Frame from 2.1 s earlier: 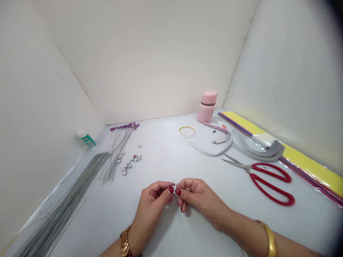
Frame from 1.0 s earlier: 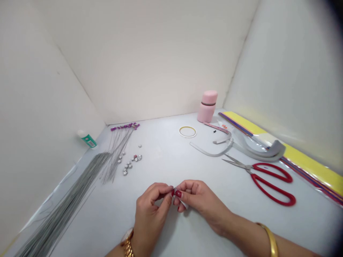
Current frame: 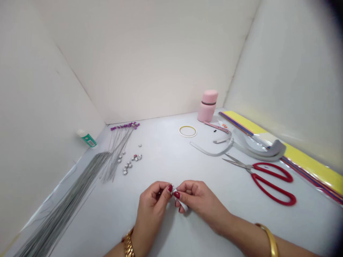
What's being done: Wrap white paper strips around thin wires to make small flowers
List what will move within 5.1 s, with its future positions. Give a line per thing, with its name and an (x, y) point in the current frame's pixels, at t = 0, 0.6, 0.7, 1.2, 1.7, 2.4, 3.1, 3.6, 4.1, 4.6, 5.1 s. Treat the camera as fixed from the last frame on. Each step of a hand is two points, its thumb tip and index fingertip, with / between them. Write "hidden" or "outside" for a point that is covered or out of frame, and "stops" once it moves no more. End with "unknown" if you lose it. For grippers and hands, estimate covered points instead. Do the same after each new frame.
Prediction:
white paper strip flower: (175, 191) (177, 196) (177, 196) (177, 193) (174, 191) (179, 197) (178, 198) (176, 198) (177, 198) (174, 191) (177, 191)
left hand: (170, 188)/(174, 194) (172, 195)/(178, 193) (171, 196)/(178, 190) (169, 188)/(176, 187) (173, 187)/(174, 190) (173, 192)/(176, 187) (173, 188)/(175, 191) (171, 193)/(176, 194) (173, 190)/(177, 190) (172, 187)/(172, 188) (171, 193)/(176, 194)
right hand: (176, 191)/(176, 199) (177, 188)/(174, 197) (177, 186)/(174, 194) (178, 183)/(176, 196) (176, 191)/(174, 198) (179, 185)/(176, 195) (176, 193)/(177, 200) (176, 191)/(176, 200) (178, 187)/(175, 195) (176, 192)/(176, 198) (177, 188)/(174, 196)

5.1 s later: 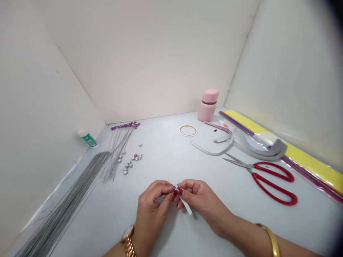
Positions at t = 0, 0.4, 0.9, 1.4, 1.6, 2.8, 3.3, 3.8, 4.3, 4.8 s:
left hand: (172, 192)/(177, 194) (174, 188)/(177, 191) (173, 187)/(177, 192) (173, 196)/(180, 190) (173, 190)/(178, 189) (171, 186)/(170, 186) (170, 191)/(174, 191) (174, 189)/(175, 188) stops

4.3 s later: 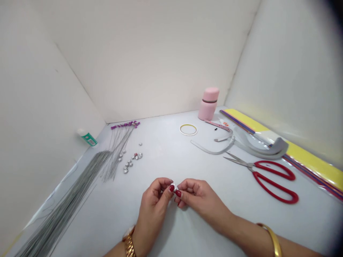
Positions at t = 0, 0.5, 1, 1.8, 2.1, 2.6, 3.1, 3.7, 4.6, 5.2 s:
left hand: (172, 186)/(173, 186) (172, 186)/(174, 185) (172, 188)/(173, 187) (174, 188)/(177, 188) (174, 188)/(175, 189) (172, 186)/(174, 189) (175, 188)/(177, 197) (180, 190)/(184, 187) (176, 187)/(178, 184) (178, 190)/(179, 185)
right hand: (177, 190)/(177, 196) (176, 191)/(177, 197) (175, 193)/(174, 197) (175, 191)/(178, 198) (174, 194)/(178, 201) (177, 195)/(178, 197) (178, 188)/(179, 196) (180, 182)/(181, 197) (179, 184)/(181, 189) (179, 186)/(182, 190)

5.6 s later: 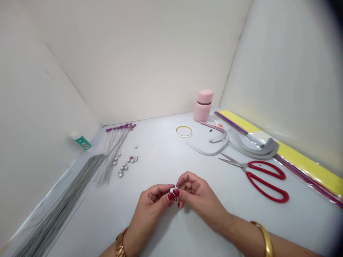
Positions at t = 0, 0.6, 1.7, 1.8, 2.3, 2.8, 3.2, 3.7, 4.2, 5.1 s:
white paper strip flower: (173, 191) (172, 190) (182, 185) (185, 185) (189, 184) (189, 183) (190, 186) (190, 187) (188, 185) (192, 183)
left hand: (175, 194)/(177, 191) (174, 192)/(179, 194) (181, 190)/(183, 184) (182, 189)/(184, 182) (189, 191)/(191, 187) unknown
right hand: (174, 190)/(180, 189) (174, 189)/(178, 198) (185, 188)/(179, 194) (187, 187)/(181, 192) (193, 181)/(195, 198) (193, 179)/(194, 195) (193, 187)/(194, 199) (193, 189)/(194, 200) (190, 187)/(189, 197) (195, 182)/(194, 197)

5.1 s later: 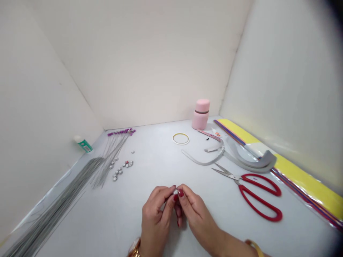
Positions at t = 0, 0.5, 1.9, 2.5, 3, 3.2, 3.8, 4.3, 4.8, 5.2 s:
white paper strip flower: (176, 192) (175, 194) (175, 198) (175, 198) (177, 203) (179, 204) (179, 204) (177, 199) stops
left hand: (173, 197)/(178, 191) (171, 197)/(177, 192) (172, 196)/(180, 195) (173, 200)/(180, 195) (171, 205)/(180, 201) (173, 206)/(182, 202) (176, 207)/(180, 208) (172, 199)/(174, 193) (176, 206)/(180, 205) (177, 202)/(181, 204)
right hand: (179, 191)/(178, 207) (176, 197)/(175, 209) (178, 193)/(178, 211) (177, 194)/(180, 213) (178, 199)/(179, 219) (180, 200)/(179, 221) (180, 200)/(180, 221) (178, 193)/(180, 212) (179, 198)/(181, 218) (180, 195)/(182, 216)

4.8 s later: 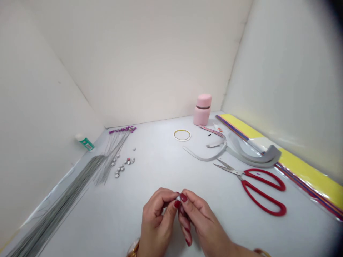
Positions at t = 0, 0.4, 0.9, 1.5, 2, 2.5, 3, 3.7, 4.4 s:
left hand: (177, 201)/(181, 201) (178, 197)/(183, 199) (174, 199)/(178, 209) (175, 201)/(178, 214) (173, 197)/(178, 203) (173, 199)/(177, 211) (173, 201)/(176, 215) (175, 194)/(181, 208) (174, 200)/(176, 212)

